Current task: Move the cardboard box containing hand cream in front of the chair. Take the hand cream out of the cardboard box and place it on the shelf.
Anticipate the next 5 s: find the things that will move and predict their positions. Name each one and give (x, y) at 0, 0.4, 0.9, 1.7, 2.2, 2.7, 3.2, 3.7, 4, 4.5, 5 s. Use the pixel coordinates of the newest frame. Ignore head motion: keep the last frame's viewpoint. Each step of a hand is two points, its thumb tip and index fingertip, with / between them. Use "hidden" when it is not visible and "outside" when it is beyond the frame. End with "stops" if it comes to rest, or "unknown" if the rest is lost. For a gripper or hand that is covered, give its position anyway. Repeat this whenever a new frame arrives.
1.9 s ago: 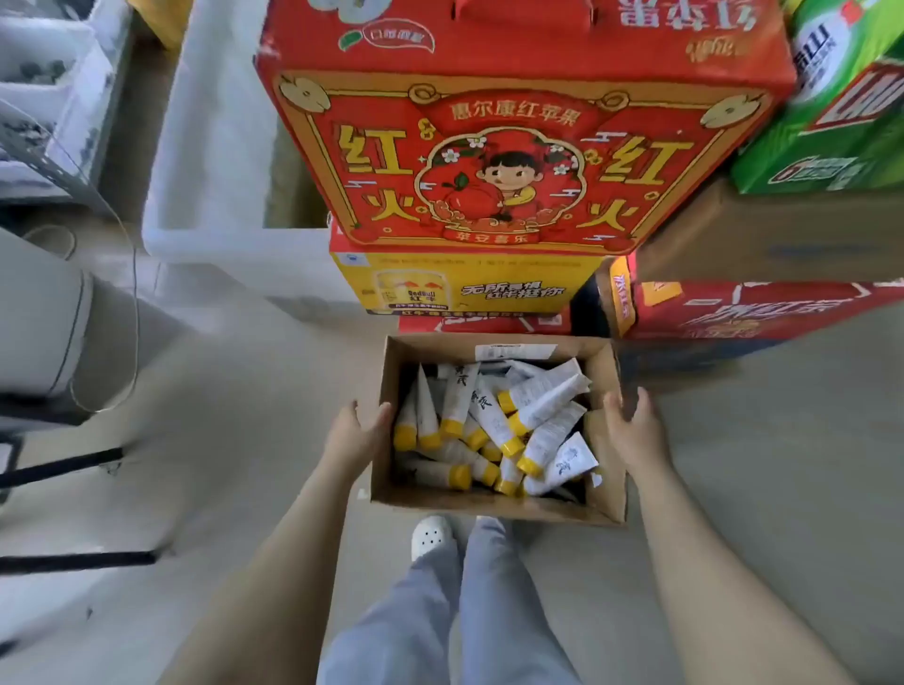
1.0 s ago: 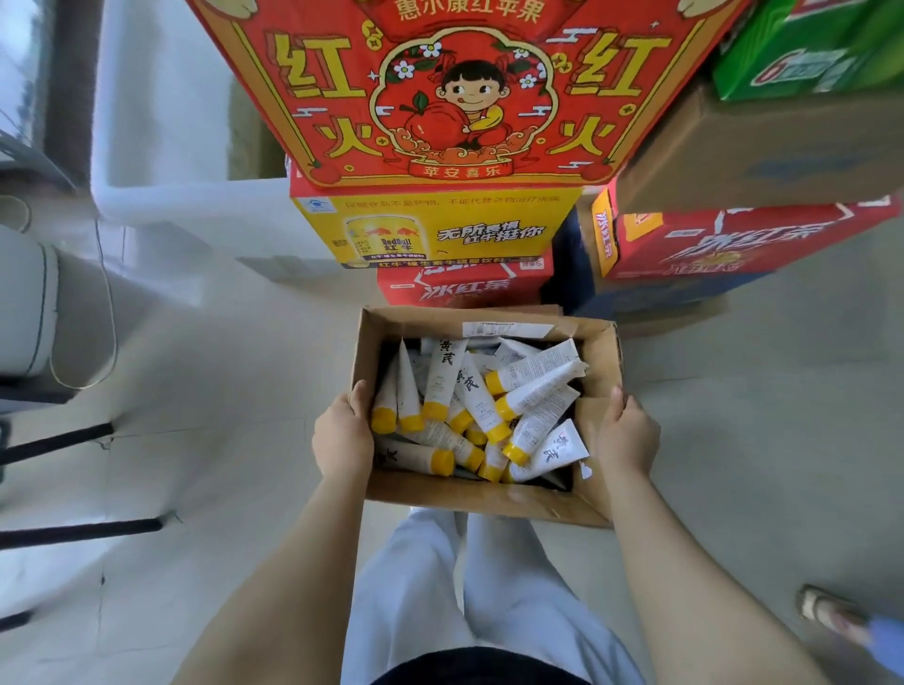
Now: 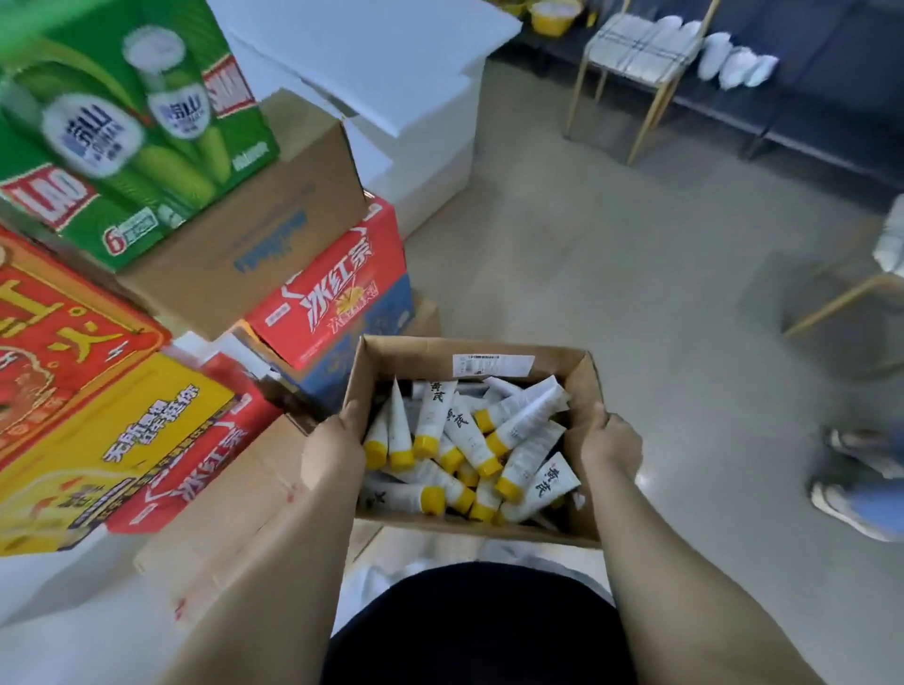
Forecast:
open cardboard box: (475, 439) (543, 331) (598, 194) (647, 41) outside outside outside outside outside outside outside
white hand cream tube with yellow cap: (432, 417) (432, 417) (432, 417) (432, 417) (432, 417) (432, 417) (432, 417) (432, 417) (432, 417) (432, 417) outside
white hand cream tube with yellow cap: (528, 419) (528, 419) (528, 419) (528, 419) (528, 419) (528, 419) (528, 419) (528, 419) (528, 419) (528, 419) outside
left hand: (350, 403)/(347, 422) (434, 289)/(424, 310) (512, 147)/(497, 176) (585, 1)/(572, 31) outside outside outside outside outside outside outside
right hand: (609, 405)/(599, 430) (675, 305)/(662, 330) (714, 181)/(701, 209) (736, 24)/(725, 52) outside outside outside outside outside outside outside

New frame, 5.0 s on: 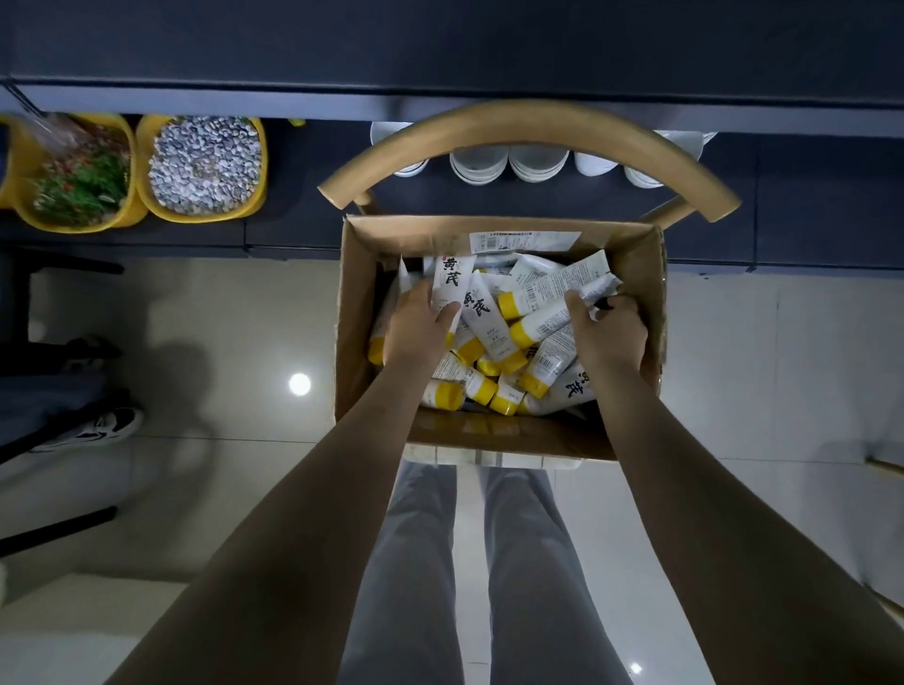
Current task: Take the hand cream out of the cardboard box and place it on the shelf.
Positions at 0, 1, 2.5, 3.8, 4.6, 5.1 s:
white hand cream tube with yellow cap: (559, 312) (633, 314) hidden hidden hidden hidden
left hand: (454, 300)/(438, 282) (473, 321)/(458, 275) unknown
right hand: (572, 292)/(604, 300) (669, 294)/(659, 294) unknown

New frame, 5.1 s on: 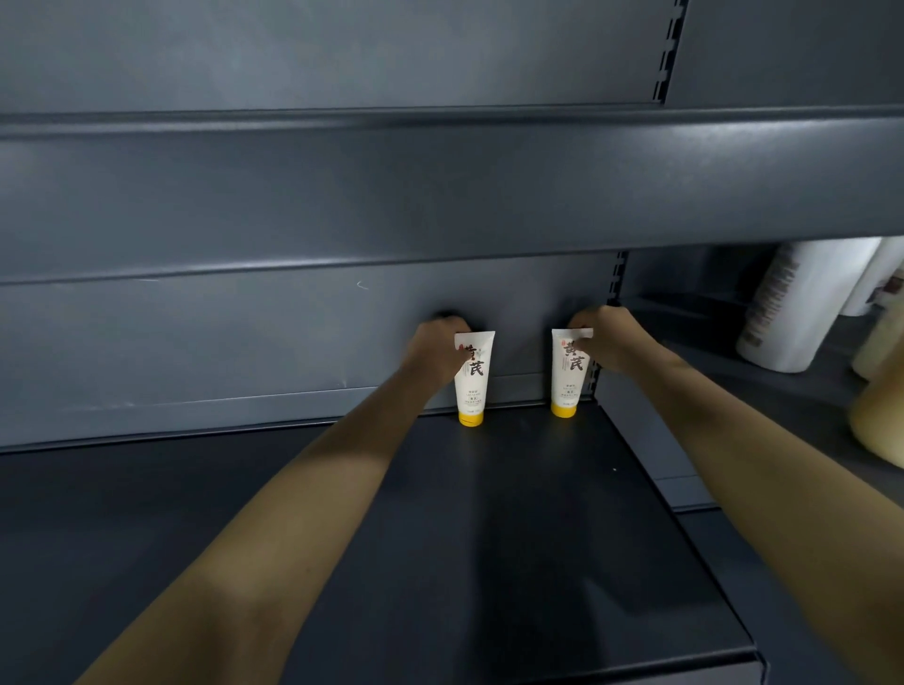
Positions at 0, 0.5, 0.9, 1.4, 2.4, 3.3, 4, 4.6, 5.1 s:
left hand: (465, 352)/(466, 342) (462, 347)/(464, 338) (454, 354)/(446, 324) (462, 536)/(434, 462) unknown
right hand: (583, 340)/(572, 335) (579, 334)/(562, 321) (562, 349)/(554, 318) (595, 523)/(563, 444) unknown

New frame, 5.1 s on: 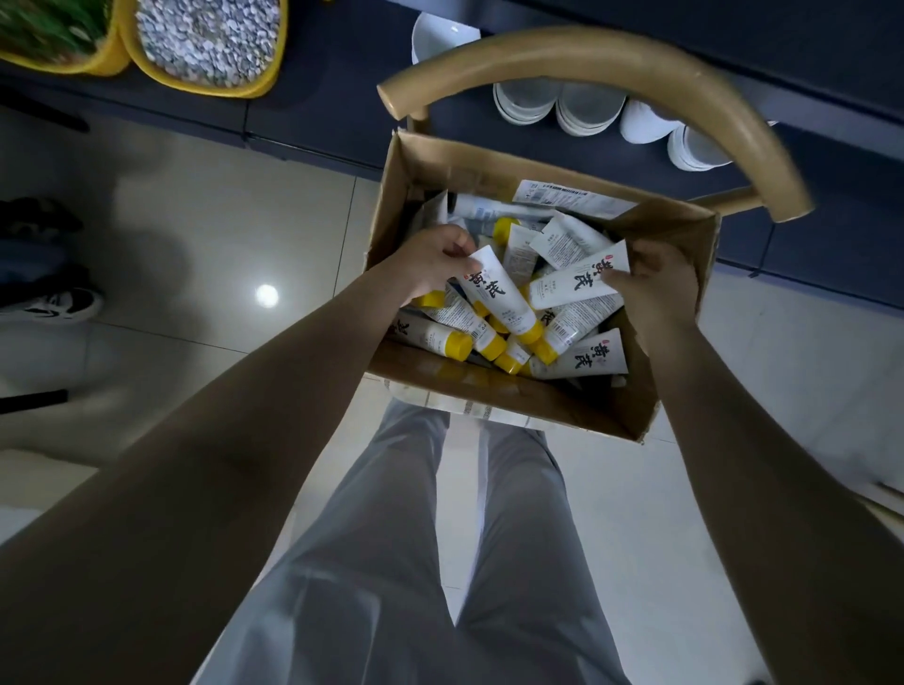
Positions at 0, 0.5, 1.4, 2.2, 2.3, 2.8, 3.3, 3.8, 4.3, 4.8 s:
white hand cream tube with yellow cap: (578, 278) (626, 293) hidden hidden hidden hidden hidden hidden hidden hidden
left hand: (478, 270)/(475, 261) (526, 294)/(516, 279) unknown
right hand: (597, 271)/(615, 254) (672, 292)/(669, 274) unknown

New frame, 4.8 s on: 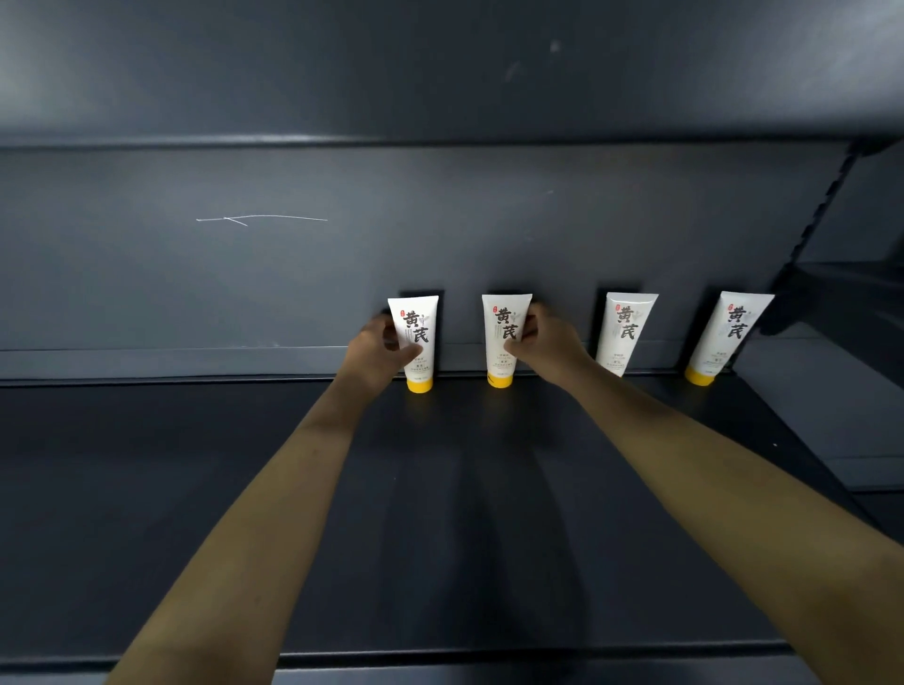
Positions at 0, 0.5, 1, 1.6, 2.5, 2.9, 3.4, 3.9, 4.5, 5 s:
left hand: (420, 347)/(405, 328) (409, 391)/(396, 367) (456, 604)/(431, 545) unknown
right hand: (507, 346)/(516, 321) (548, 394)/(546, 359) (705, 588)/(661, 492) outside outside outside outside outside outside outside

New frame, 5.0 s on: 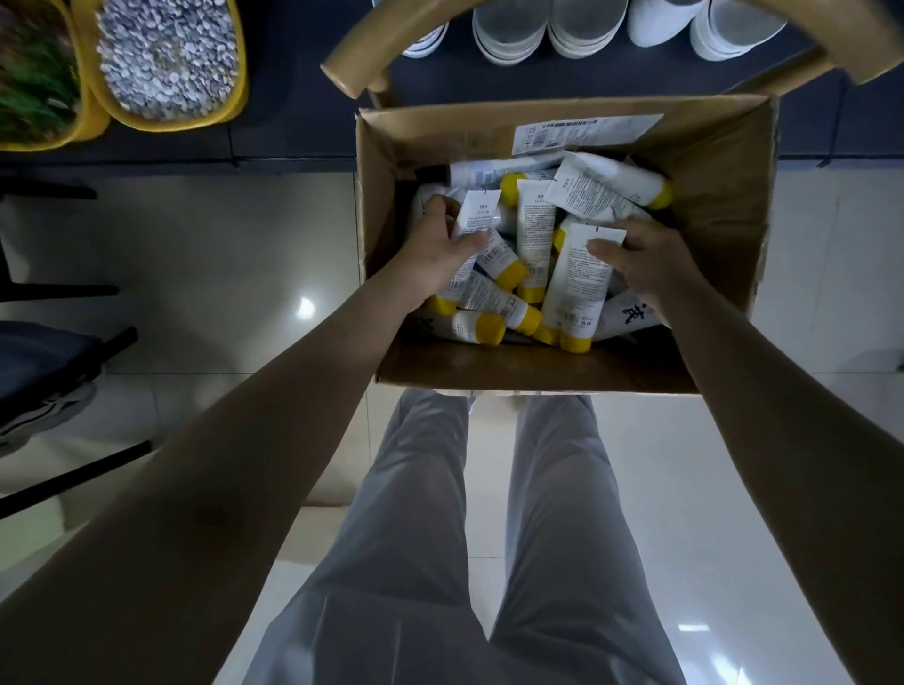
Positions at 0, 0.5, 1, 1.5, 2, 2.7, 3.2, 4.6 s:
white hand cream tube with yellow cap: (465, 249) (456, 270) (533, 306) hidden hidden hidden hidden hidden
white hand cream tube with yellow cap: (586, 285) (593, 288) (793, 255) hidden hidden hidden hidden hidden
left hand: (488, 229)/(464, 214) (483, 200)/(455, 203) (658, 337)/(606, 314) unknown
right hand: (589, 243)/(590, 233) (599, 213)/(595, 235) (880, 282)/(829, 239) unknown

